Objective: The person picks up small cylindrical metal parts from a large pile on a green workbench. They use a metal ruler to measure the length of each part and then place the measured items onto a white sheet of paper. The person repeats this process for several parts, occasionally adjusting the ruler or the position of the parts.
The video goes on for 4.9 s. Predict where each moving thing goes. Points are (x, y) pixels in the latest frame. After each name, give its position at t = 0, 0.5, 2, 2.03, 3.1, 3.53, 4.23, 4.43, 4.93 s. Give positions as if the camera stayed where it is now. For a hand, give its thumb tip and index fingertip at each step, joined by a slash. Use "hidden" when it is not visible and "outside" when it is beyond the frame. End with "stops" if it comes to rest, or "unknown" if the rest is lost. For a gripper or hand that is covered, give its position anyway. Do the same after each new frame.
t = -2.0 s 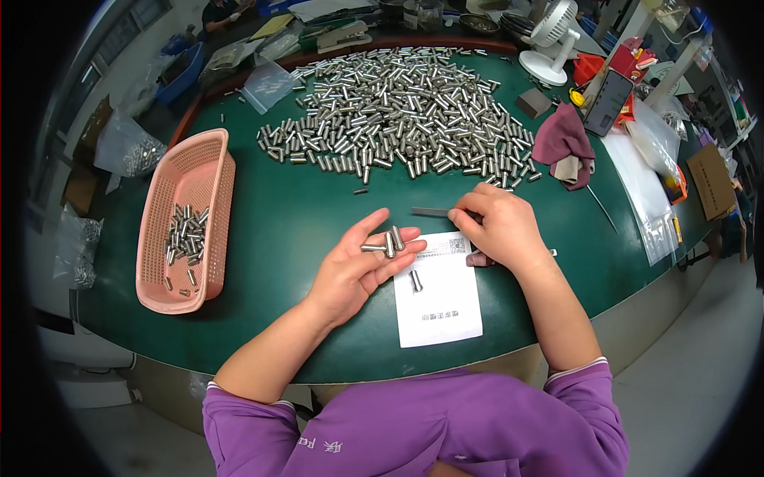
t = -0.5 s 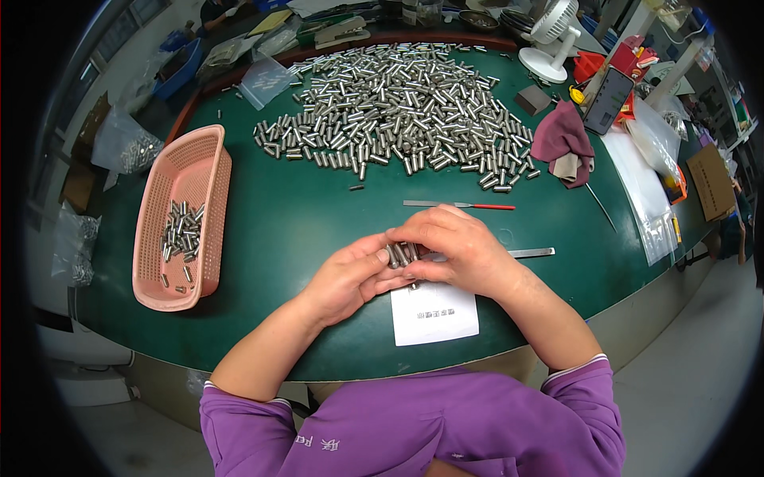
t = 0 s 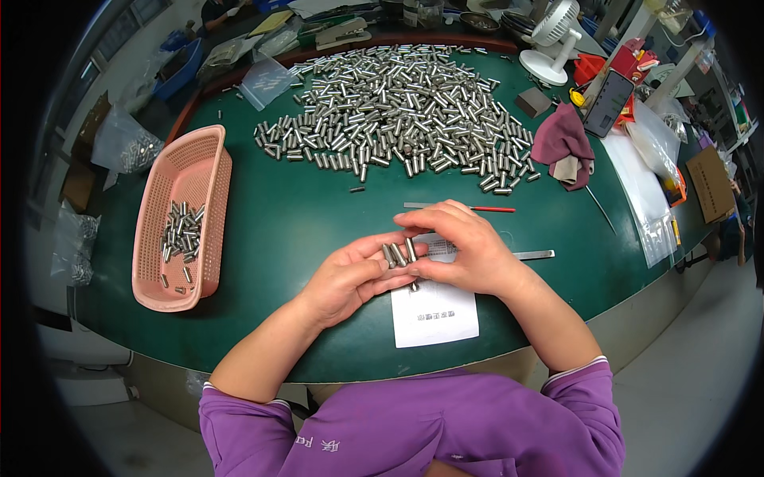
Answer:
small bunch of metal pins: (400, 253) (399, 252) (386, 244) (386, 244) (392, 256) (411, 261) (433, 259) (437, 269) (417, 276)
left hand: (388, 257)/(408, 235) (394, 259)/(406, 232) (359, 225)/(398, 224) (359, 225)/(398, 224) (347, 215)/(413, 219) (355, 223)/(409, 225) (388, 259)/(398, 229) (402, 293)/(387, 222) (404, 305)/(400, 227)
right hand: (418, 267)/(403, 219) (416, 268)/(402, 218) (414, 268)/(400, 255) (414, 268)/(399, 255) (397, 278)/(382, 245) (415, 273)/(400, 254) (430, 273)/(416, 253) (439, 279)/(422, 263) (452, 276)/(432, 252)

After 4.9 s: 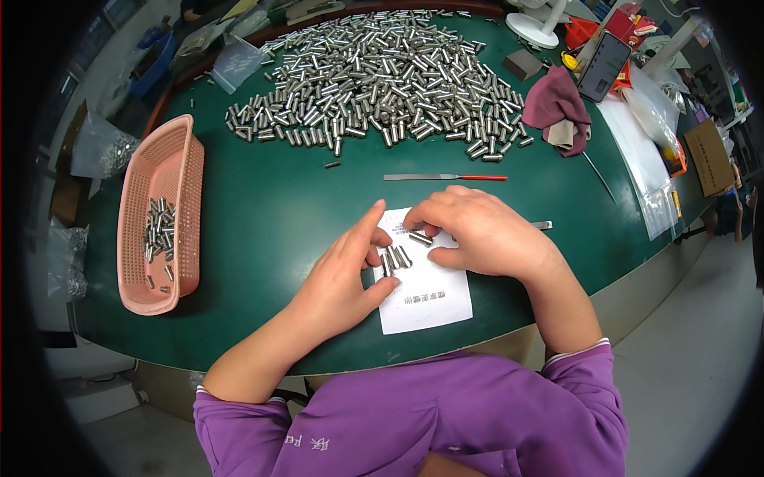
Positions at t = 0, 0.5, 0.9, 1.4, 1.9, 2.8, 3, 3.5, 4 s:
small bunch of metal pins: (402, 255) (404, 257) (406, 257) (403, 259) (401, 268) (401, 258) (400, 252) (399, 241) (398, 240)
cylindrical metal pin: (386, 265) (393, 264) (394, 264) (403, 274) (402, 281) (403, 271) (403, 266) (404, 254) (404, 252)
cylindrical metal pin: (420, 238) (415, 247) (417, 246) (405, 242) (403, 251) (398, 243) (397, 237) (389, 227) (389, 226)
left hand: (390, 286)/(380, 202) (390, 290)/(391, 208) (376, 273)/(395, 208) (389, 276)/(385, 198) (391, 288)/(393, 204) (388, 277)/(387, 194) (387, 272)/(382, 190) (381, 260)/(371, 179) (374, 258)/(368, 179)
right hand: (440, 253)/(417, 227) (432, 255)/(407, 229) (435, 258)/(410, 224) (433, 247)/(407, 221) (435, 255)/(424, 238) (433, 241)/(422, 227) (433, 235)/(422, 223) (437, 225)/(424, 216) (440, 223)/(427, 221)

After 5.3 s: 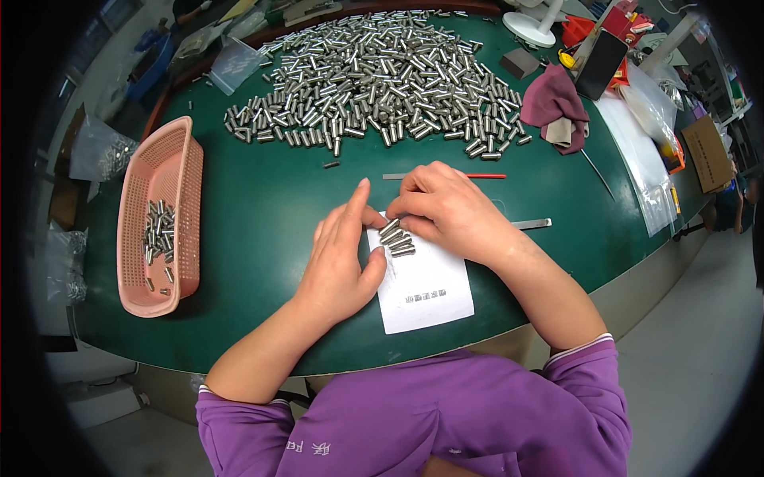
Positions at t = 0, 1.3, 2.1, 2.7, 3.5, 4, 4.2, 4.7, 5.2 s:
flat metal file with red handle: (444, 175) (434, 174) (385, 217) (416, 200) (402, 208) (407, 205) (425, 194) (393, 213) (419, 197)
cylindrical metal pin: (389, 227) (365, 216) (376, 225) (367, 220) (379, 226) (378, 227) (366, 220) (379, 229) (366, 218)
left hand: (372, 253)/(364, 180) (361, 220)/(369, 198) (374, 231)/(378, 210) (361, 225)/(365, 204) (366, 228)/(373, 205) (367, 230)/(374, 206) (360, 224)/(365, 200) (367, 228)/(373, 206) (360, 221)/(367, 198)
right hand: (409, 224)/(399, 213) (446, 172)/(450, 169) (405, 207)/(411, 190) (425, 194)/(434, 175) (412, 202)/(422, 185) (419, 200)/(427, 180) (435, 191)/(442, 171) (412, 203)/(420, 183) (429, 191)/(438, 172)

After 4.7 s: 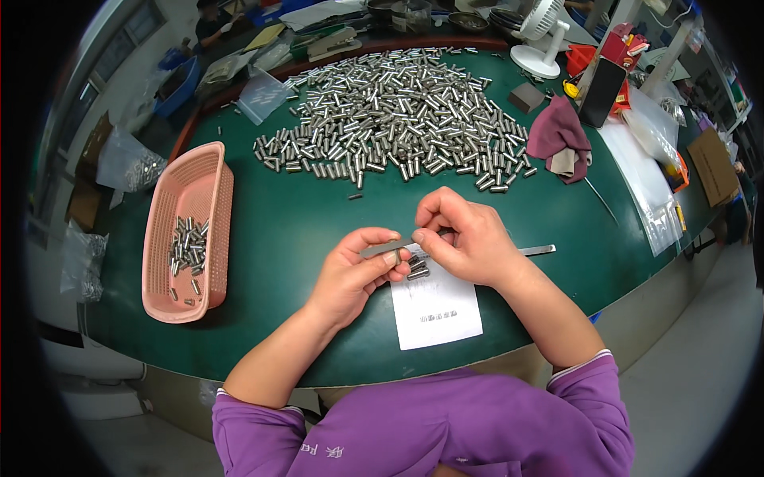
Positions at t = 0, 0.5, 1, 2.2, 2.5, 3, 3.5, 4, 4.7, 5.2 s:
flat metal file with red handle: (409, 241) (433, 227) (408, 243) (440, 225) (409, 243) (412, 241) (423, 236) (428, 231) (426, 233) (416, 235)
right hand: (426, 232)/(433, 214) (441, 221)/(449, 204) (424, 234)/(429, 217) (444, 223)/(448, 204) (425, 236)/(430, 216) (426, 233)/(433, 214) (431, 232)/(438, 215) (435, 229)/(441, 211) (436, 227)/(442, 209) (430, 230)/(436, 210)

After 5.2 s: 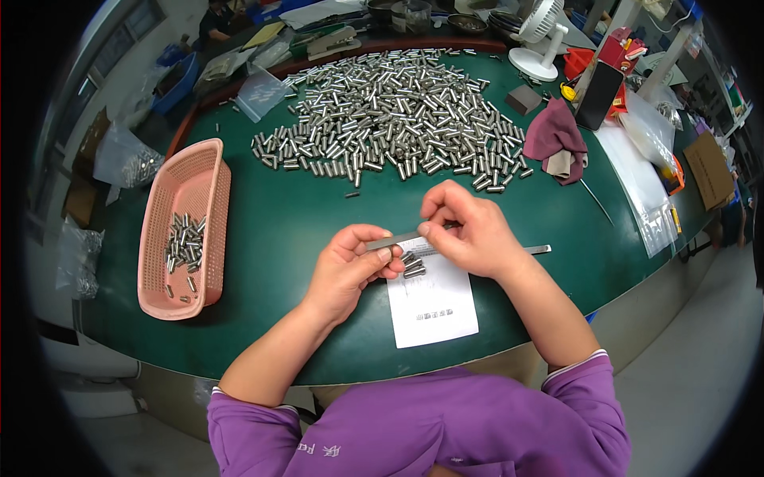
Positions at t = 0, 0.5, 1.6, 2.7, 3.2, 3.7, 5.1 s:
flat metal file with red handle: (414, 235) (428, 229) (418, 235) (405, 238) (443, 219) (447, 212) (438, 227)
right hand: (428, 230)/(435, 210) (436, 225)/(441, 207) (428, 231)/(432, 210) (422, 233)/(429, 213) (447, 219)/(452, 201) (455, 208)/(460, 193) (443, 226)/(443, 203)

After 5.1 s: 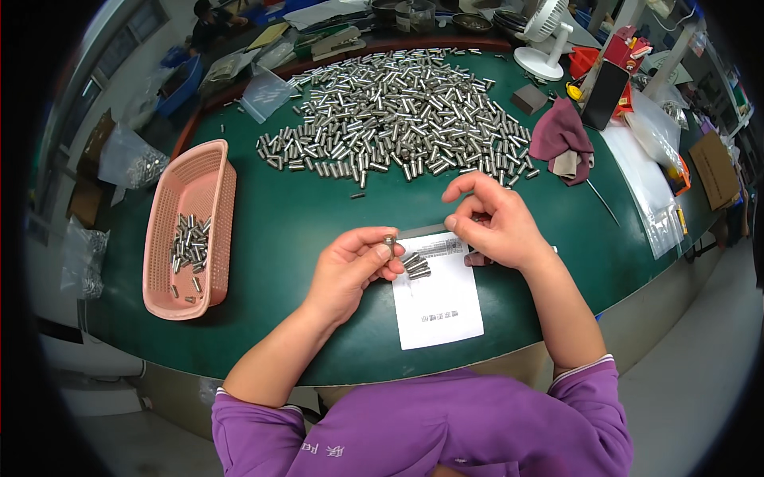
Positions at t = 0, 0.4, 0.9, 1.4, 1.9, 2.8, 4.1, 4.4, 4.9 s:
flat metal file with red handle: (443, 228) (447, 218) (443, 227) (456, 225) (456, 225) (456, 225) (444, 229) (442, 227) (444, 201)
small bunch of metal pins: (415, 266) (415, 266) (415, 266) (417, 271) (420, 283) stops
cylindrical metal pin: (420, 275) (420, 275) (420, 275) (421, 285) (423, 295) stops
cylindrical metal pin: (389, 244) (378, 237) (400, 249) (408, 261) (414, 271) (414, 268) (397, 248) (395, 248) (393, 241)
left hand: (384, 249)/(391, 232) (378, 242)/(384, 223) (398, 257)/(402, 243) (386, 263)/(407, 237) (391, 274)/(411, 241) (393, 273)/(408, 238) (388, 244)/(393, 239) (386, 243)/(393, 237) (390, 250)/(394, 225)
right hand: (448, 226)/(448, 203) (454, 218)/(454, 198) (455, 227)/(450, 220) (453, 251)/(440, 253) (446, 260)/(436, 256) (437, 265)/(429, 256) (455, 230)/(452, 216) (453, 226)/(456, 221) (451, 203)/(454, 198)

